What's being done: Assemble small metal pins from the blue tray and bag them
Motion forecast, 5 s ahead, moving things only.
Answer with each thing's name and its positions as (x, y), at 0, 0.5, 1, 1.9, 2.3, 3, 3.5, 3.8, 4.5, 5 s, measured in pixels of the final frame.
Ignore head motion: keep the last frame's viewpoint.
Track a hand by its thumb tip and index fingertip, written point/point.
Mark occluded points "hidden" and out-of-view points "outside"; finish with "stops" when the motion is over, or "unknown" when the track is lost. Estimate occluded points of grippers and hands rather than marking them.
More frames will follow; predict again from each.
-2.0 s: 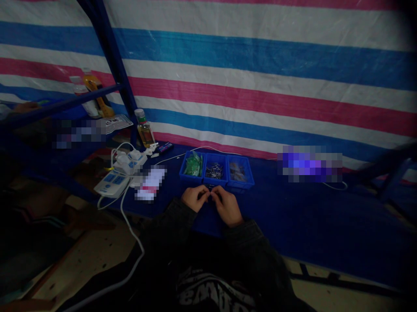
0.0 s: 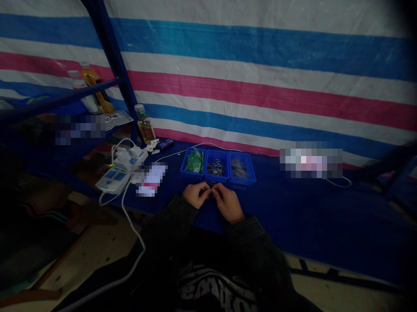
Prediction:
small metal pin: (211, 189) (212, 189) (211, 189) (211, 189) (211, 189) (212, 188) (213, 187) (215, 186) (227, 173) hidden
left hand: (211, 191)/(211, 194) (211, 191)/(211, 194) (211, 191)/(210, 194) (212, 191)/(211, 194) (211, 191)/(211, 194) (212, 189)/(211, 192) (211, 187)/(211, 190) (211, 186)/(210, 191) (206, 183)/(206, 186) (207, 184)/(208, 186)
right hand: (214, 190)/(212, 193) (214, 190)/(212, 193) (214, 190)/(212, 193) (214, 190)/(212, 194) (214, 190)/(212, 193) (216, 190)/(212, 190) (220, 188)/(216, 188) (220, 186)/(219, 192) (228, 174)/(229, 169) (217, 184)/(215, 186)

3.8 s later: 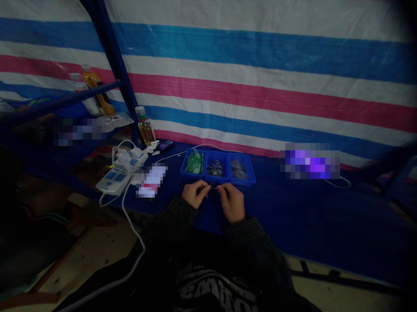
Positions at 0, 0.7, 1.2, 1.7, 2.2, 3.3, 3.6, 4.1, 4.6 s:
small metal pin: (214, 187) (226, 174) hidden hidden hidden hidden hidden hidden hidden
left hand: (211, 187)/(209, 192) (205, 184)/(206, 187) (207, 185)/(207, 187) (206, 185)/(207, 183) (213, 191)/(213, 194) stops
right hand: (220, 186)/(219, 193) (228, 175)/(229, 170) (217, 185)/(215, 187) (220, 187)/(218, 189) (218, 190)/(214, 191) (218, 190)/(215, 192) (218, 191)/(216, 190) (221, 187)/(220, 194) (219, 190)/(216, 191)

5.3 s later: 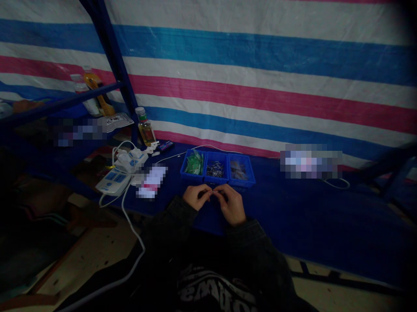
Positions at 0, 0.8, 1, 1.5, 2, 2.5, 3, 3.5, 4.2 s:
small metal pin: (213, 192) (214, 191) (214, 189) (214, 189) (214, 189) (214, 189) (214, 193) (215, 188) (209, 183)
left hand: (213, 193)/(213, 196) (212, 191)/(212, 195) (212, 190)/(211, 194) (211, 190)/(212, 193) (211, 190)/(212, 193) (211, 190)/(212, 193) (214, 193)/(214, 197) (212, 189)/(211, 192) (207, 185)/(207, 188)
right hand: (217, 192)/(213, 193) (220, 189)/(217, 194) (220, 189)/(217, 189) (220, 190)/(217, 188) (220, 190)/(217, 188) (221, 189)/(218, 192) (217, 191)/(217, 199) (222, 188)/(218, 189) (216, 189)/(211, 185)

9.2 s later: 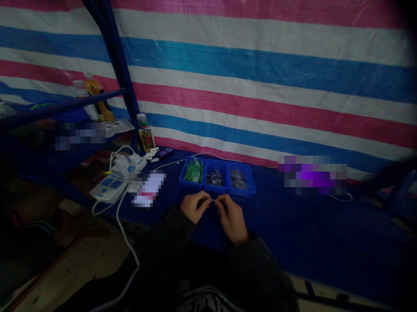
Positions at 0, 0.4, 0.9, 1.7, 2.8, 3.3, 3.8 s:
blue plastic tray: (242, 179) (242, 179) (242, 179) (242, 179) (246, 194) (244, 203) hidden
pile of small clear bags of pins: (239, 179) (239, 179) (239, 179) (239, 179) (242, 196) (239, 203) hidden
small metal pin: (214, 200) (215, 199) (214, 200) (224, 178) hidden hidden hidden
left hand: (211, 200)/(212, 203) (211, 200)/(211, 202) (211, 200)/(211, 204) (209, 198)/(209, 201) (217, 210)/(215, 201) (215, 206)/(215, 201) (219, 215)/(217, 200)
right hand: (218, 202)/(216, 205) (223, 200)/(219, 204) (220, 202)/(217, 205) (227, 182)/(225, 180) (260, 192)/(262, 196) (252, 196)/(254, 188) unknown

